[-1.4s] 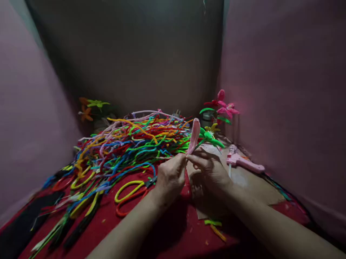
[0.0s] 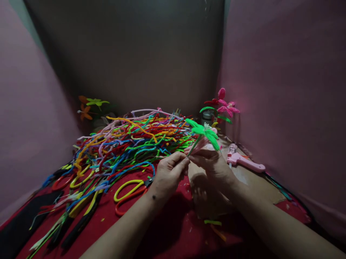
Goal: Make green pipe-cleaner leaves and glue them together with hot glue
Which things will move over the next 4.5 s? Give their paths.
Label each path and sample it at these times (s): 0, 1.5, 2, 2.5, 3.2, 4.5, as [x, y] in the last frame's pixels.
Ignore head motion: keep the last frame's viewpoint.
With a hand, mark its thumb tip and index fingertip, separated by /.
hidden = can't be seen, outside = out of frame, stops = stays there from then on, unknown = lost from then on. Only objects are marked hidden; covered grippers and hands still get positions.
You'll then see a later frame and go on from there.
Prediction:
right hand: [190, 157]/[187, 154] [192, 163]/[189, 159] [194, 164]/[193, 159] [189, 159]/[186, 156] [192, 159]/[189, 153] [191, 156]/[190, 156]

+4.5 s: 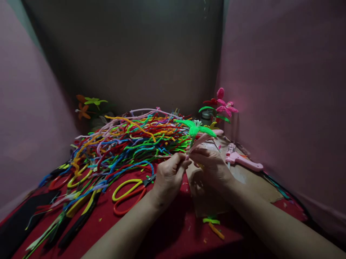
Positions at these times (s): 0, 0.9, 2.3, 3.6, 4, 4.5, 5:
green pipe-cleaner flower with pink leaf: [195, 140] [195, 140] [204, 140] [198, 138] [206, 137] [206, 139] [207, 139]
left hand: [190, 161]/[190, 161] [187, 157]/[187, 164] [193, 162]/[193, 171] [190, 157]/[190, 168] [192, 163]/[191, 174] [193, 163]/[195, 170] [189, 163]/[191, 169]
right hand: [190, 155]/[189, 155] [187, 161]/[185, 157] [190, 159]/[188, 155] [190, 162]/[184, 158] [191, 162]/[186, 158] [190, 164]/[185, 158] [191, 159]/[185, 155]

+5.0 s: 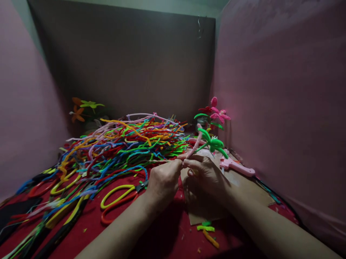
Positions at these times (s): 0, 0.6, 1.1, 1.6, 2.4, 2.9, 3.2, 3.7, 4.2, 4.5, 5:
green pipe-cleaner flower with pink leaf: [201, 143] [202, 142] [196, 141] [196, 141] [199, 143] [199, 139] [202, 141] [195, 137] [192, 137] [195, 139] [193, 137]
left hand: [184, 167]/[185, 173] [187, 166]/[188, 174] [184, 161]/[185, 168] [185, 168]/[185, 172] [181, 166]/[184, 171] [185, 163]/[190, 166] [182, 167]/[184, 167] [184, 161]/[189, 165] [185, 164]/[186, 170] [186, 166]/[186, 171] [183, 162]/[183, 165]

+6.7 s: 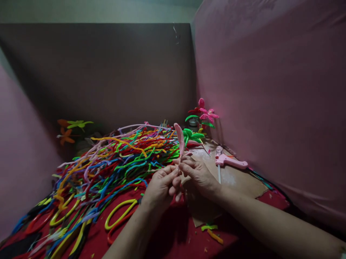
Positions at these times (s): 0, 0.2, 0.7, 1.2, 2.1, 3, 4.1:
green pipe-cleaner flower with pink leaf: [184, 143] [186, 143] [188, 147] [189, 144] [187, 146] [191, 145] [173, 154]
right hand: [181, 165]/[177, 171] [181, 166]/[178, 176] [179, 165]/[174, 173] [181, 167]/[176, 173] [178, 167]/[176, 177] [180, 169]/[175, 170] [174, 187]/[166, 192]

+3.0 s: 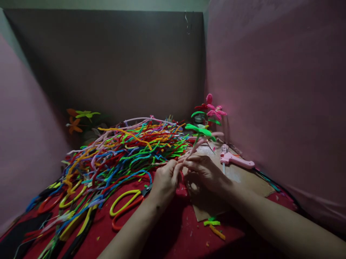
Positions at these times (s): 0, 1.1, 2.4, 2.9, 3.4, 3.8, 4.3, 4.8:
green pipe-cleaner flower with pink leaf: [197, 140] [179, 147] [180, 147] [178, 151] [178, 148] stops
left hand: [184, 163]/[183, 168] [184, 167]/[185, 173] [186, 170]/[182, 167] [183, 169]/[187, 169] [185, 170]/[181, 172] [182, 167]/[183, 169] [180, 169]/[184, 169] [182, 164]/[180, 169]
right hand: [185, 163]/[180, 164] [179, 181]/[171, 184] [176, 181]/[171, 190] [177, 188]/[170, 195] [177, 182]/[174, 188] [177, 183]/[171, 189] [178, 187]/[174, 197] [176, 183]/[176, 190]

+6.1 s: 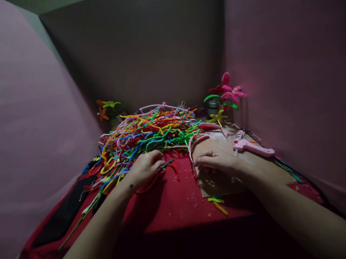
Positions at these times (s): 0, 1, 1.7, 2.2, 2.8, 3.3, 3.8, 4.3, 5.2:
green pipe-cleaner flower with pink leaf: [190, 145] [190, 145] [190, 145] [190, 145] [190, 145] [190, 145] [193, 141] [200, 135] [197, 141]
scissors with red and yellow handles: [153, 176] [155, 213] [182, 205] [187, 200] [175, 198] [152, 189] [138, 184] stops
small roll of clear tape: hidden hidden hidden hidden [210, 167] [210, 162] [212, 160] [210, 156] [208, 159]
left hand: [167, 161]/[167, 161] [172, 206]/[179, 194] [195, 202]/[202, 196] [202, 194]/[202, 199] [192, 195]/[190, 203] [158, 171]/[157, 170] [198, 164]/[194, 170] [198, 164]/[197, 172] [191, 160]/[187, 161]
right hand: [194, 160]/[195, 169] [197, 162]/[197, 170] [196, 161]/[198, 171] [199, 162]/[201, 170] [200, 163]/[199, 169] [201, 157]/[199, 162] [201, 153]/[197, 157] [206, 146]/[198, 150] [200, 151]/[194, 156]

